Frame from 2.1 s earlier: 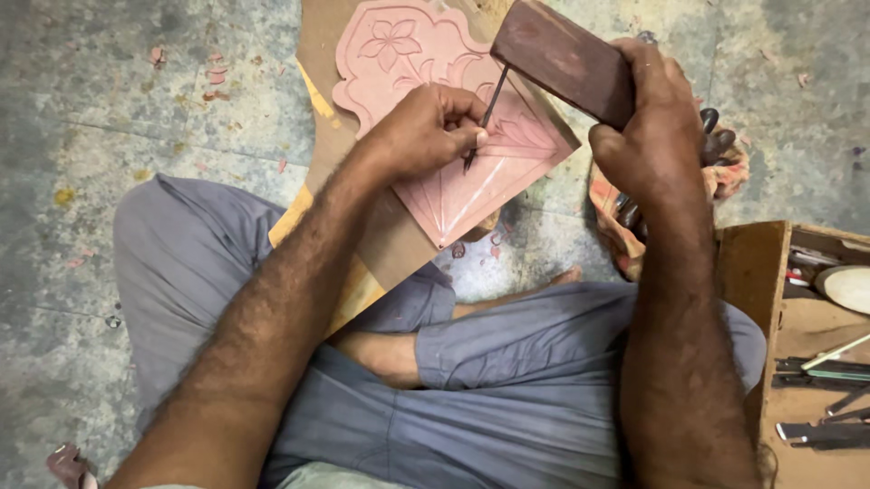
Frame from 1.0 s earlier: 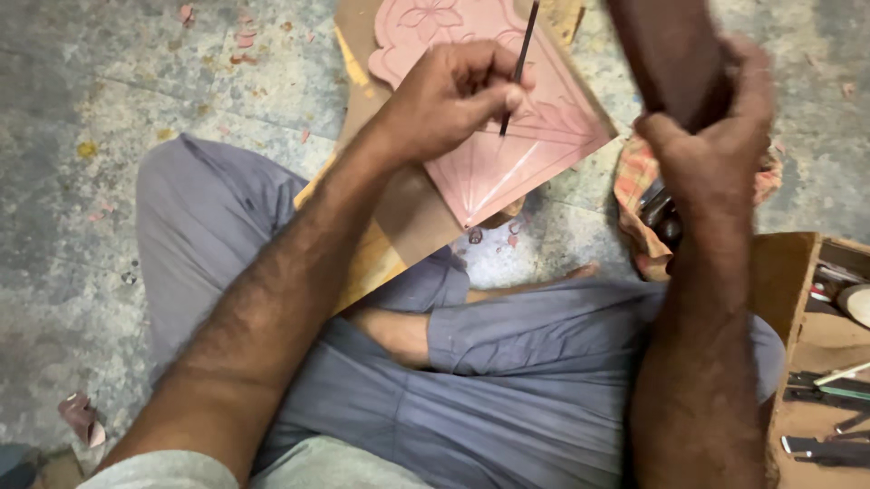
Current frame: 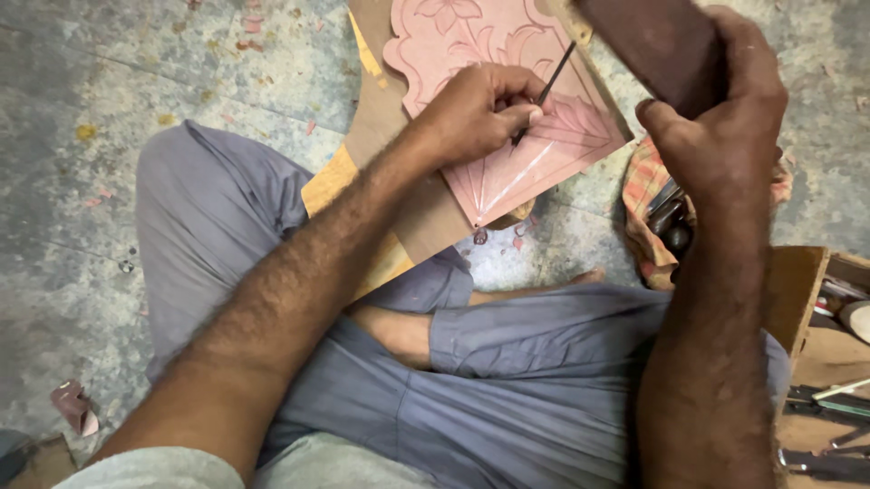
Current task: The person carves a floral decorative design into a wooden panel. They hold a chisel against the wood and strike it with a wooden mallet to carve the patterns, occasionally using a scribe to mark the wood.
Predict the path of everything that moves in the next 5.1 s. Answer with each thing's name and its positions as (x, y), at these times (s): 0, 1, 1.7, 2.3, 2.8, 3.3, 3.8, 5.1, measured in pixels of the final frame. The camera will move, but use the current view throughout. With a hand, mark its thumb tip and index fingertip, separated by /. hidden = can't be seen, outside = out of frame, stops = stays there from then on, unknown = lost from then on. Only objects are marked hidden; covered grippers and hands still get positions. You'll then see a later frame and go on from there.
thin metal chisel: (545, 92) (529, 128) (537, 107) (531, 113) (531, 119) (533, 97) (537, 106) (530, 124)
dark wooden block mallet: (659, 48) (619, 87) (633, 63) (628, 67) (629, 84) (665, 96) (689, 72) (656, 77)
left hand: (539, 116)/(542, 115) (522, 142)/(524, 144) (532, 124)/(536, 124) (526, 132)/(529, 133) (527, 133)/(527, 134) (530, 117)/(538, 112) (530, 123)/(537, 120) (523, 142)/(527, 143)
right hand: (649, 104)/(701, 24) (635, 143)/(674, 67) (647, 120)/(695, 41) (629, 128)/(687, 46) (647, 140)/(693, 65) (641, 161)/(701, 99) (655, 141)/(717, 75) (635, 143)/(701, 65)

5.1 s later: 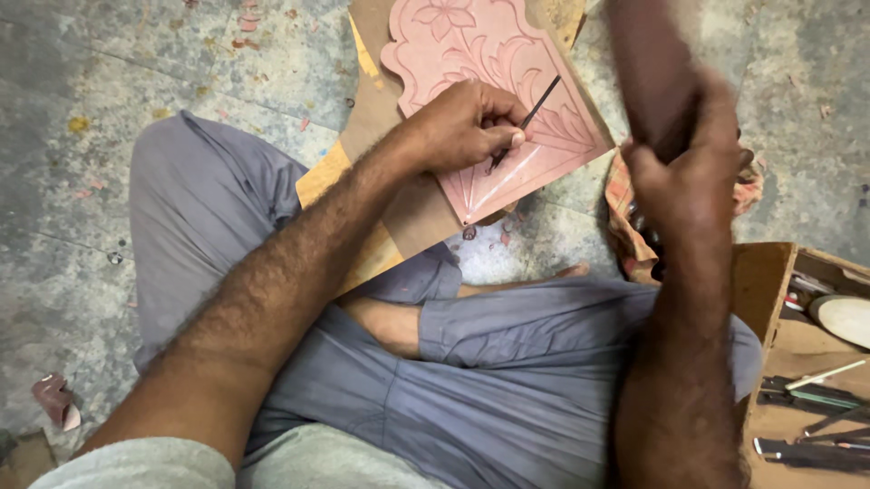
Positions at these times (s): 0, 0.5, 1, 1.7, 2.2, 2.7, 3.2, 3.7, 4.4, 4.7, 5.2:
thin metal chisel: (526, 121) (519, 124) (502, 101) (534, 101) (530, 114) (526, 116) (524, 113) (517, 119) (336, 82) (352, 29) (436, 60)
dark wooden block mallet: (655, 75) (688, 68) (641, 85) (684, 62) (630, 75) (619, 86) (647, 71) (616, 85) (586, 111) (580, 119) (612, 112)
yellow and brown backing board: (409, 178) (409, 178) (409, 178) (409, 178) (409, 178) (409, 178) (409, 178) (409, 178) (402, 176) (402, 137) (402, 124)
left hand: (519, 139)/(522, 140) (514, 143)/(521, 143) (502, 124)/(504, 128) (530, 120)/(536, 117) (526, 132)/(531, 130) (521, 134)/(528, 135) (519, 134)/(525, 135) (503, 135)/(507, 134) (347, 81)/(352, 86) (362, 32)/(363, 44) (463, 96)/(464, 91)
right hand: (632, 142)/(701, 64) (630, 145)/(683, 75) (619, 155)/(671, 91) (639, 131)/(704, 59) (635, 145)/(691, 67) (629, 148)/(685, 65) (626, 140)/(669, 68) (599, 156)/(642, 89) (577, 169)/(631, 119) (565, 175)/(618, 140) (595, 162)/(641, 135)

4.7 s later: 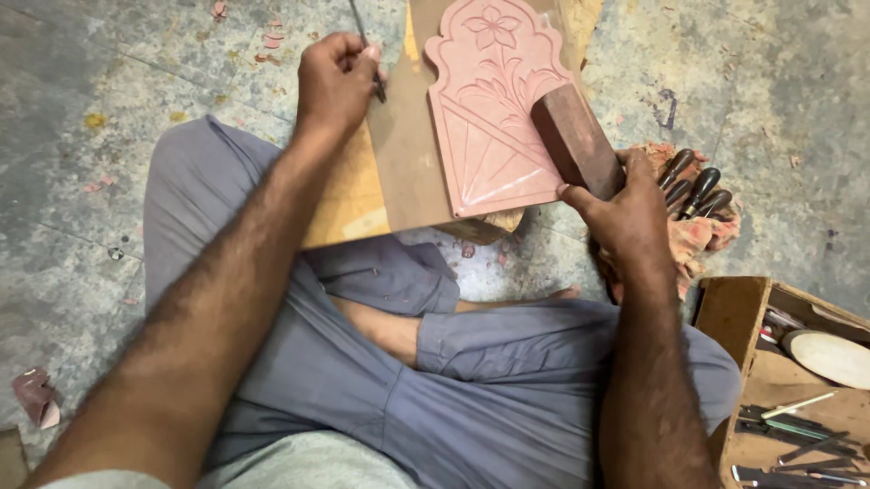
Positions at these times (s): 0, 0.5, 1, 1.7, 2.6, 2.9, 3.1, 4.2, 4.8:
thin metal chisel: (367, 48) (445, 80) (529, 115) (539, 136) (531, 139) (528, 141) (525, 146) (520, 153) (516, 159)
dark wooden block mallet: (579, 141) (609, 135) (668, 107) (671, 90) (657, 96) (644, 98) (641, 99) (649, 111) (653, 126)
left hand: (376, 51)/(376, 62) (471, 114)/(472, 110) (520, 135)/(524, 129) (521, 163)/(534, 156) (514, 164)/(527, 158) (511, 165)/(526, 158) (509, 168)/(520, 162) (507, 175)/(516, 171) (505, 178)/(511, 176)
right hand: (564, 193)/(614, 162) (592, 182)/(636, 158) (630, 163)/(692, 124) (613, 157)/(669, 90) (605, 158)/(659, 90) (598, 165)/(650, 99) (605, 163)/(667, 98) (597, 174)/(659, 116) (596, 187)/(660, 129)

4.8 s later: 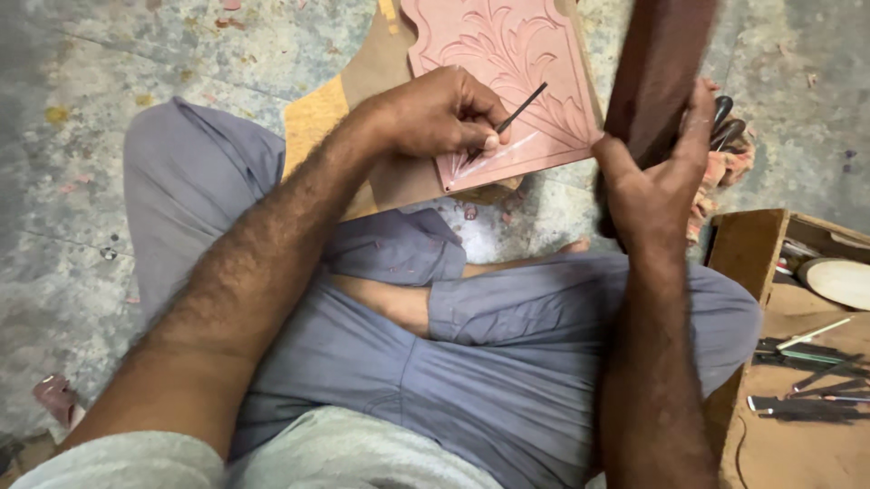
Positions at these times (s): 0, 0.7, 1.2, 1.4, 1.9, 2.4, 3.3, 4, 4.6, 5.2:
thin metal chisel: (506, 124) (502, 129) (499, 134) (495, 135) (492, 138) (490, 139) (505, 106) (509, 125) (506, 131) (502, 133)
dark wooden block mallet: (658, 75) (657, 91) (649, 97) (595, 112) (585, 119) (585, 116) (622, 106) (664, 58) (617, 72) (635, 78)
left hand: (494, 146)/(501, 143) (491, 151)/(500, 151) (486, 153)/(496, 150) (482, 154)/(493, 152) (482, 157)/(492, 157) (478, 161)/(484, 163) (493, 133)/(502, 125) (495, 150)/(507, 144) (493, 154)/(504, 148) (490, 157)/(498, 157)
right hand: (595, 149)/(666, 78) (595, 153)/(668, 84) (590, 155)/(666, 92) (579, 164)/(652, 94) (584, 172)/(642, 104) (574, 173)/(632, 102) (588, 168)/(652, 109) (610, 139)/(685, 63) (581, 142)/(638, 69) (584, 160)/(633, 90)

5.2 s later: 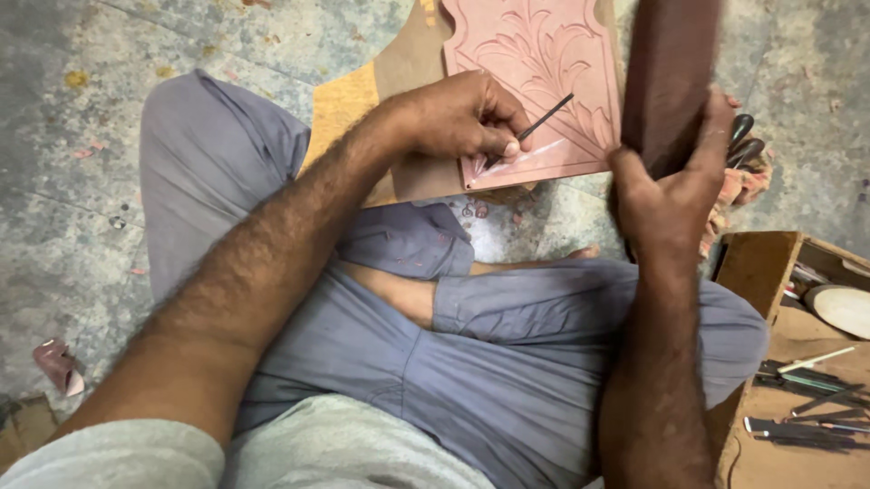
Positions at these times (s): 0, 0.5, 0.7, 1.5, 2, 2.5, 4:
thin metal chisel: (529, 130) (461, 183) (489, 218) (547, 121) (585, 58) (589, 73) (563, 105)
dark wooden block mallet: (670, 82) (633, 122) (641, 123) (640, 124) (726, 51) (697, 41) (659, 63)
left hand: (515, 153)/(522, 154) (456, 196)/(454, 183) (478, 228)/(478, 210) (529, 151)/(526, 150) (566, 86)/(576, 80) (569, 100)/(584, 91) (543, 134)/(550, 128)
right hand: (610, 162)/(667, 94) (600, 181)/(658, 121) (602, 183)/(656, 129) (607, 178)/(661, 139) (671, 124)/(742, 64) (684, 101)/(756, 12) (643, 142)/(698, 57)

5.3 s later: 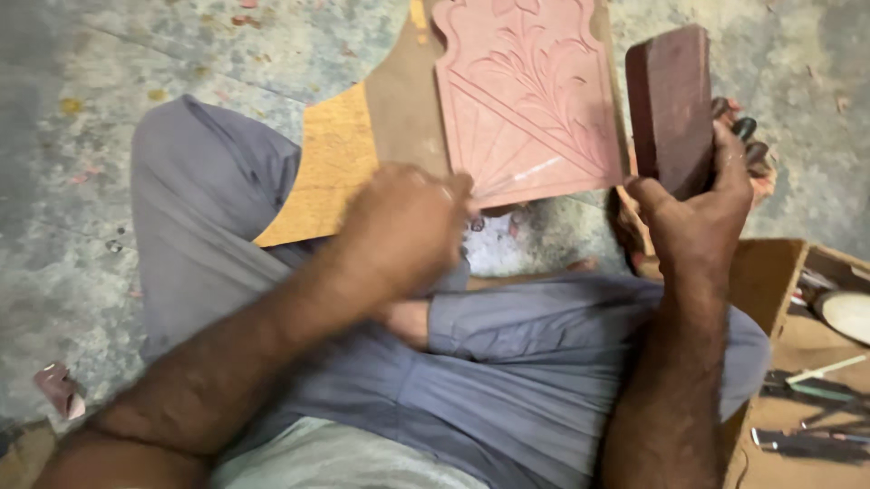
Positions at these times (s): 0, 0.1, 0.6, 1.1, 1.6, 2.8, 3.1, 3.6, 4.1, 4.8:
thin metal chisel: (476, 194) (467, 159) (616, 111) (619, 119) (621, 125) (614, 141) (611, 144) (604, 140) (624, 130) (623, 141)
dark wooden block mallet: (670, 111) (697, 107) (790, 120) (785, 128) (789, 125) (717, 124) (717, 126) (718, 162) (768, 137) (738, 133)
left hand: (462, 209)/(452, 202) (466, 164)/(449, 166) (593, 134)/(607, 130) (595, 139)/(616, 135) (598, 147)/(617, 142) (593, 154)/(604, 155) (595, 158)/(601, 158) (591, 161)/(599, 159) (584, 147)/(618, 147) (578, 149)/(608, 155)
right hand: (638, 182)/(692, 126) (655, 177)/(712, 125) (718, 191)/(808, 144) (706, 184)/(791, 138) (701, 188)/(788, 132) (697, 184)/(793, 121) (694, 182)/(783, 124) (669, 213)/(754, 168) (690, 211)/(784, 158) (693, 197)/(806, 143)

